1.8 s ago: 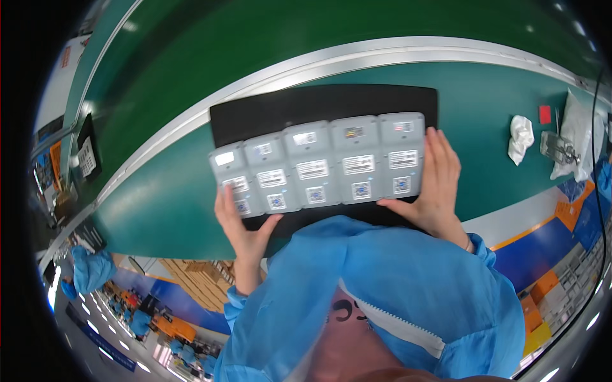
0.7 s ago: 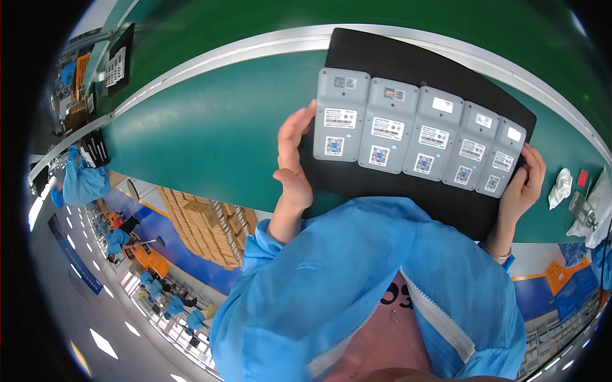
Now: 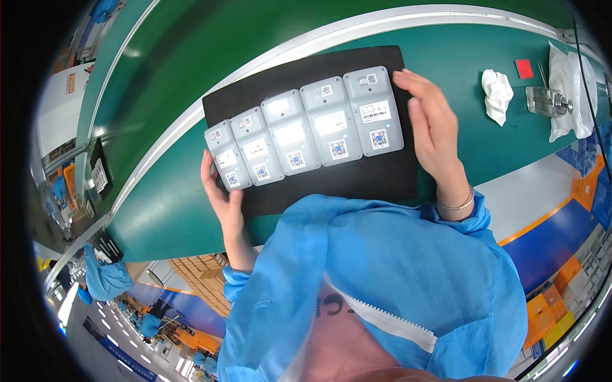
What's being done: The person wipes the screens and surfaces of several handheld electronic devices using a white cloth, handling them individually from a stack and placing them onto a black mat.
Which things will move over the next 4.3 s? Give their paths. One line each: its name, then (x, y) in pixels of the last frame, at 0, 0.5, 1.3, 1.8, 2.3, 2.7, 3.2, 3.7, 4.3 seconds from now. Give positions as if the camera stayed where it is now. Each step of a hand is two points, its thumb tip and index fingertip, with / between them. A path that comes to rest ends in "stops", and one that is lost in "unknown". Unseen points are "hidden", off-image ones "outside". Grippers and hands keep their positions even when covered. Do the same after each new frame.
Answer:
white and gray payment terminal: (227, 157) (249, 138) (285, 126) (308, 112) (326, 241) (319, 233) (248, 185) (284, 172) (277, 174)
white and gray payment terminal: (256, 147) (269, 143) hidden hidden (320, 231) (313, 221) (238, 175) (277, 159) (271, 161)
white and gray payment terminal: (291, 133) (291, 133) hidden hidden (317, 163) (307, 153) (224, 130) (270, 112) (257, 116)
white and gray payment terminal: (331, 121) (329, 124) hidden hidden (318, 188) (312, 177) (232, 141) (277, 125) (269, 127)
white and gray payment terminal: (374, 111) (365, 110) (321, 118) (324, 164) (327, 207) (315, 197) (236, 156) (278, 142) (269, 145)
left hand: (225, 188)/(202, 157) (284, 175)/(244, 129) (334, 169)/(277, 115) (271, 125)/(272, 89) (274, 212)/(291, 139) (267, 203)/(275, 123) (172, 162)/(203, 116) (201, 141)/(243, 97) (272, 174)/(240, 113)
right hand: (408, 109)/(396, 84) (359, 161)/(351, 103) (311, 137)/(333, 67) (309, 137)/(324, 89) (333, 198)/(337, 137) (323, 192)/(330, 126) (269, 170)/(229, 120) (319, 174)/(299, 104) (291, 184)/(251, 105)

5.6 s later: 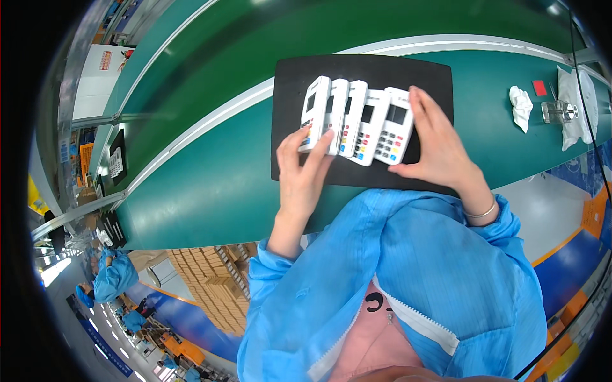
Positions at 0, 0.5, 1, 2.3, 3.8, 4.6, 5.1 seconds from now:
white and gray payment terminal: (395, 126) (431, 113) (440, 114) (437, 111) (444, 115) (444, 114) (440, 104)
white and gray payment terminal: (369, 128) (379, 137) (396, 131) (407, 124) stops
white and gray payment terminal: (315, 113) (306, 118) (280, 111) (293, 136) (302, 131) (303, 130) (297, 127)
white and gray payment terminal: (336, 116) (334, 116) (323, 118) (334, 125) stops
white and gray payment terminal: (353, 118) (361, 119) (369, 124) stops
left hand: (323, 158)/(330, 134) (332, 162)/(317, 100) (319, 161)/(345, 91) (311, 175)/(275, 135) (324, 175)/(286, 130) (320, 174)/(287, 131) (309, 170)/(277, 131)
right hand: (397, 165)/(415, 91) (363, 175)/(379, 94) (388, 170)/(386, 103) (421, 165)/(454, 103) (473, 127)/(465, 108) (472, 127)/(464, 108) (522, 117)/(524, 112)

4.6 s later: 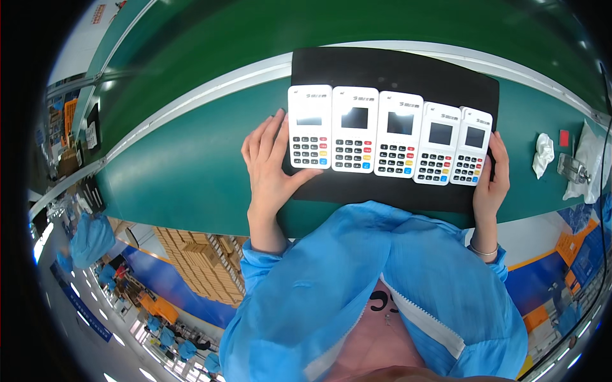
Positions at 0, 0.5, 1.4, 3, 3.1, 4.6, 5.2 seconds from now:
white and gray payment terminal: (471, 146) (472, 136) (472, 136) (472, 136) (472, 136) (318, 91) outside
white and gray payment terminal: (437, 143) (437, 143) (437, 143) (437, 143) (437, 143) (278, 100) outside
white and gray payment terminal: (310, 127) (304, 123) (304, 123) (304, 123) (304, 123) (189, 112) (167, 33)
white and gray payment terminal: (354, 129) (354, 129) (354, 129) (354, 129) (354, 129) (214, 107) (182, 23)
white and gray payment terminal: (398, 135) (398, 135) (398, 135) (398, 135) (398, 135) (242, 102) (200, 11)
black foam mat: (394, 128) (394, 128) (394, 128) (394, 128) (394, 128) (265, 96) (222, 9)
white cloth: (543, 155) (541, 150) (595, 178) (340, 58) (340, 57) (539, 163) (539, 163)
left hand: (319, 171)/(289, 119) (307, 163)/(276, 117) (291, 153)/(269, 112) (349, 189)/(351, 171) (350, 189)/(352, 171) (267, 164)/(245, 142) (213, 48)/(199, 36)
right hand: (489, 157)/(488, 137) (538, 162)/(542, 157) (599, 172)/(596, 182) (348, 95)/(342, 91) (351, 92)/(345, 89) (356, 134)/(350, 92) (310, 119)/(312, 116)

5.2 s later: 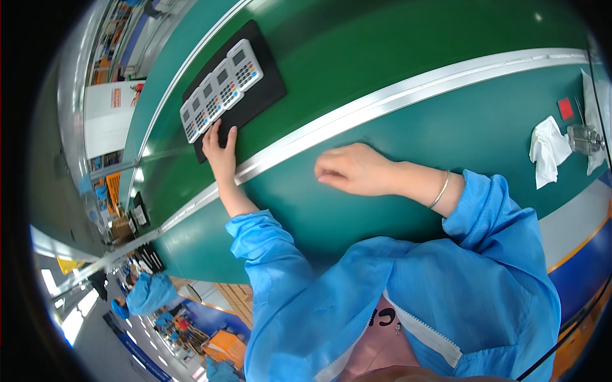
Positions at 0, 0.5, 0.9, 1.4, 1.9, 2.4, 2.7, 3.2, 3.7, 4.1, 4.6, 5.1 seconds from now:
white and gray payment terminal: (245, 65) (231, 71) stops
white and gray payment terminal: (190, 121) (181, 136) stops
white and gray payment terminal: (200, 111) (189, 126) stops
white and gray payment terminal: (211, 98) (200, 110) stops
black foam mat: (229, 91) (216, 100) stops
white cloth: (548, 150) (548, 150) (548, 150) (545, 146) (396, 153) (393, 141) (398, 136) (411, 140) (398, 209) (391, 155) (391, 178) (394, 171)
left hand: (233, 129)/(218, 121) (256, 120)/(255, 116) (299, 112)/(298, 111) (303, 105)/(303, 104) (378, 171)/(352, 117) (336, 145)/(337, 135) (368, 161)/(361, 147) (346, 154)/(343, 150) (306, 168)/(307, 161) (315, 120)/(315, 118) (322, 164)/(327, 162) (333, 147)/(324, 137)
right hand: (323, 180)/(325, 177) (307, 176)/(308, 172) (331, 173)/(325, 162) (534, 165)/(543, 161) (449, 139)/(451, 133) (454, 97)/(459, 103) (448, 99)/(455, 104) (462, 112)/(459, 105) (474, 149)/(466, 140) (438, 84)/(436, 79) (458, 132)/(452, 131) (444, 125)/(442, 113)

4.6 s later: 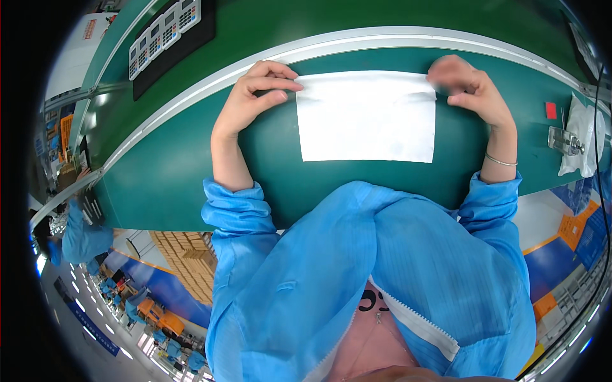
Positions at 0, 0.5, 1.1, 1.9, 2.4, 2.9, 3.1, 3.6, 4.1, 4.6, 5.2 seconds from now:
white cloth: (366, 117) (367, 114) (371, 123) (375, 116) (362, 112) (353, 116) (335, 126) (317, 130) (332, 120) (408, 103) (530, 134)
left hand: (287, 94)/(293, 93) (302, 80)/(295, 69) (300, 138)/(294, 132) (326, 97)/(316, 91) (338, 95)/(325, 91) (336, 94)/(323, 88) (335, 91)/(328, 81) (302, 56)/(306, 55) (309, 56)/(315, 56) (294, 77)/(303, 69) (257, 80)/(270, 75)
right hand: (443, 91)/(437, 89) (428, 84)/(428, 72) (442, 133)/(444, 128) (442, 119)/(449, 116) (403, 94)/(420, 86) (376, 92)/(391, 81) (340, 101)/(361, 86) (347, 112)/(310, 100) (339, 95)/(331, 77) (423, 86)/(432, 76) (488, 106)/(500, 101)

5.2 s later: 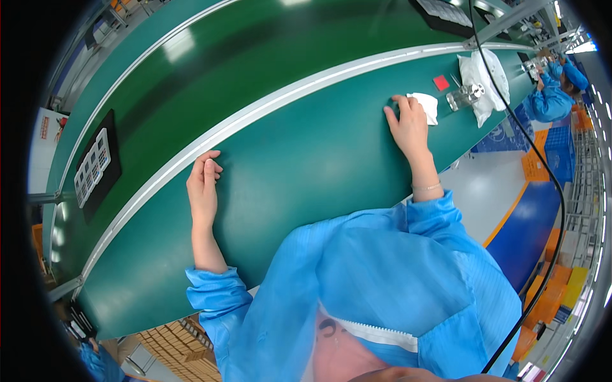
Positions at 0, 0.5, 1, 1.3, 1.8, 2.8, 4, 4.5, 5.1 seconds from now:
black foam mat: (444, 16) (444, 16) (429, 19) (427, 17) (312, 69) (289, 162) stops
white and gray payment terminal: hidden (424, 6) (410, 6) (403, 7) (282, 86) (230, 191) (226, 192) (227, 173) (222, 171)
white and gray payment terminal: hidden (435, 10) (423, 11) (417, 12) (294, 71) (254, 165) stops
white and gray payment terminal: hidden (446, 13) (435, 14) (430, 14) (313, 54) (282, 153) stops
white and gray payment terminal: hidden (455, 16) (446, 17) (441, 17) (330, 38) (311, 141) stops
white and gray payment terminal: hidden (463, 20) (457, 20) (453, 20) (360, 22) (345, 151) (353, 153) (374, 150) (367, 142)
left hand: (209, 159)/(218, 154) (206, 172)/(207, 166) (226, 183)/(207, 167) (231, 177)/(208, 159) (206, 161)/(200, 146) (280, 238)/(223, 210) (267, 233)/(212, 211) (242, 253)/(216, 206) (212, 260)/(193, 205)
right hand: (387, 111)/(394, 102) (382, 28)/(388, 18) (410, 25)/(425, 33) (399, 39)/(400, 38) (301, 149)/(296, 143) (350, 184)/(359, 142) (366, 149)/(361, 128) (385, 132)/(375, 124) (378, 123)/(370, 116)

